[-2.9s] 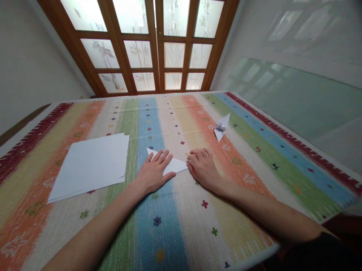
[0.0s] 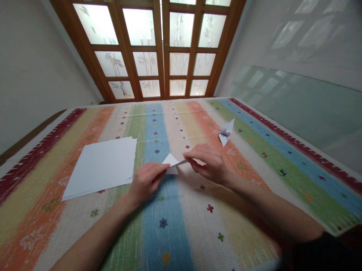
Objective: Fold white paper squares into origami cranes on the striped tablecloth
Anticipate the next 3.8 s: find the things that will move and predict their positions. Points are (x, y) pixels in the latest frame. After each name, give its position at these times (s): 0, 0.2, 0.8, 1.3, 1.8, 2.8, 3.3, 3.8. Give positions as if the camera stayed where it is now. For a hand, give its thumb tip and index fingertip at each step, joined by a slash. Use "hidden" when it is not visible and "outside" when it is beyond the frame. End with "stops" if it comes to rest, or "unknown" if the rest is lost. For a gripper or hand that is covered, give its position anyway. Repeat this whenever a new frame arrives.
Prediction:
white paper being folded: (171, 163) (170, 144) (170, 164) (172, 165) stops
left hand: (165, 171)/(171, 168) (159, 151)/(155, 146) (168, 160)/(161, 148) (175, 176)/(167, 147) (180, 180)/(169, 148) (175, 176)/(170, 149) unknown
right hand: (188, 159)/(181, 151) (183, 152)/(184, 133) (173, 162)/(164, 150) (170, 165)/(165, 159) (170, 167)/(169, 167) (171, 164)/(167, 159) (175, 163)/(171, 144) (174, 165)/(171, 144)

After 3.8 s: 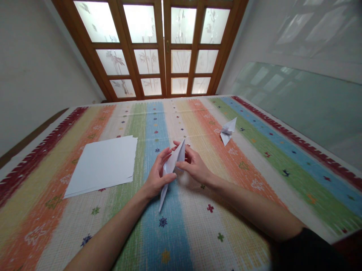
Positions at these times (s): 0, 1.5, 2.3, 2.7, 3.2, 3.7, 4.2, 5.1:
white paper being folded: (172, 166) (173, 168) (174, 172) (175, 175) (174, 176) (174, 175) (175, 176) (178, 175)
left hand: (176, 176)/(171, 149) (161, 163)/(167, 155) (161, 173)/(171, 156) (162, 174)/(172, 160) (170, 188)/(172, 162) (170, 178)/(172, 162) (168, 181)/(174, 163) (181, 188)/(175, 161)
right hand: (174, 164)/(171, 143) (181, 162)/(172, 155) (184, 165)/(174, 162) (184, 169)/(175, 166) (184, 172)/(178, 170) (182, 180)/(178, 170) (182, 192)/(178, 172) (189, 182)/(192, 179)

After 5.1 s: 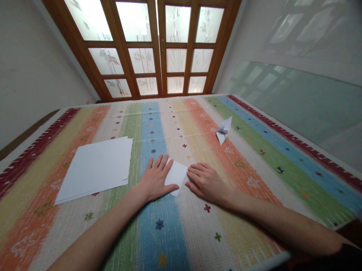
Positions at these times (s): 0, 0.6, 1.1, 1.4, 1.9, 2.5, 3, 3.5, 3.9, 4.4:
left hand: (178, 188)/(172, 162) (180, 192)/(172, 161) (170, 201)/(170, 162) (172, 196)/(170, 164) (176, 194)/(173, 165) unknown
right hand: (186, 182)/(188, 180) (184, 187)/(180, 175) (188, 181)/(185, 165) (185, 183)/(188, 174) (184, 186)/(187, 184) (185, 186)/(185, 186) (175, 192)/(177, 168) (182, 188)/(177, 169) (179, 193)/(175, 180) (182, 184)/(181, 184)

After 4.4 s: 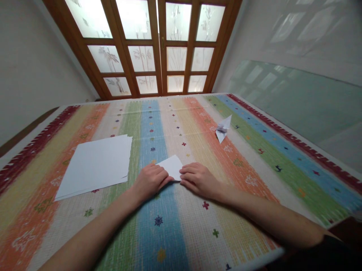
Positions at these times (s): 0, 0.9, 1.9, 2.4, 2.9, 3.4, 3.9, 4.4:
left hand: (172, 177)/(163, 180) (166, 195)/(170, 181) (163, 175)/(160, 182) (163, 173)/(158, 179) (165, 179)/(161, 182) (164, 182)/(158, 185) (163, 175)/(159, 184) (162, 174)/(159, 181)
right hand: (181, 182)/(180, 181) (180, 185)/(182, 180) (181, 177)/(183, 180) (180, 173)/(183, 175) (180, 176)/(183, 177) (185, 176)/(187, 178) (186, 176)/(188, 177) (185, 173)/(187, 173)

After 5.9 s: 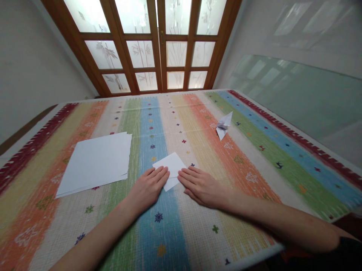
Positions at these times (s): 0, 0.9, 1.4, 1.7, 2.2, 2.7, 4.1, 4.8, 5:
left hand: (163, 184)/(171, 175) (165, 183)/(167, 165) (163, 176)/(163, 179) (163, 175)/(161, 179) (163, 171)/(162, 174) (162, 172)/(158, 169) (181, 208)/(179, 177) stops
right hand: (184, 191)/(177, 180) (186, 175)/(188, 176) (185, 175)/(186, 175) (185, 172)/(186, 174) (184, 171)/(188, 172) (184, 170)/(188, 171) (183, 193)/(179, 178) (183, 193)/(181, 177) (184, 192)/(184, 176)

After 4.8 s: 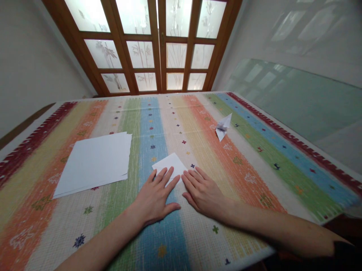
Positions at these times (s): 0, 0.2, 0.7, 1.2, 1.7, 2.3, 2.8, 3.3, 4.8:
left hand: (181, 208)/(180, 177) (181, 209)/(178, 176) (168, 201)/(166, 172) (168, 202)/(166, 172) (164, 202)/(163, 172) (173, 226)/(176, 186) (171, 220)/(171, 184) (164, 201)/(164, 176) (162, 191)/(167, 168)
right hand: (183, 193)/(181, 177) (184, 192)/(185, 177) (181, 191)/(185, 175) (177, 221)/(173, 179) (189, 216)/(186, 179) (182, 155)/(171, 148) (175, 157)/(168, 154) (186, 159)/(175, 162) (171, 168)/(174, 168)

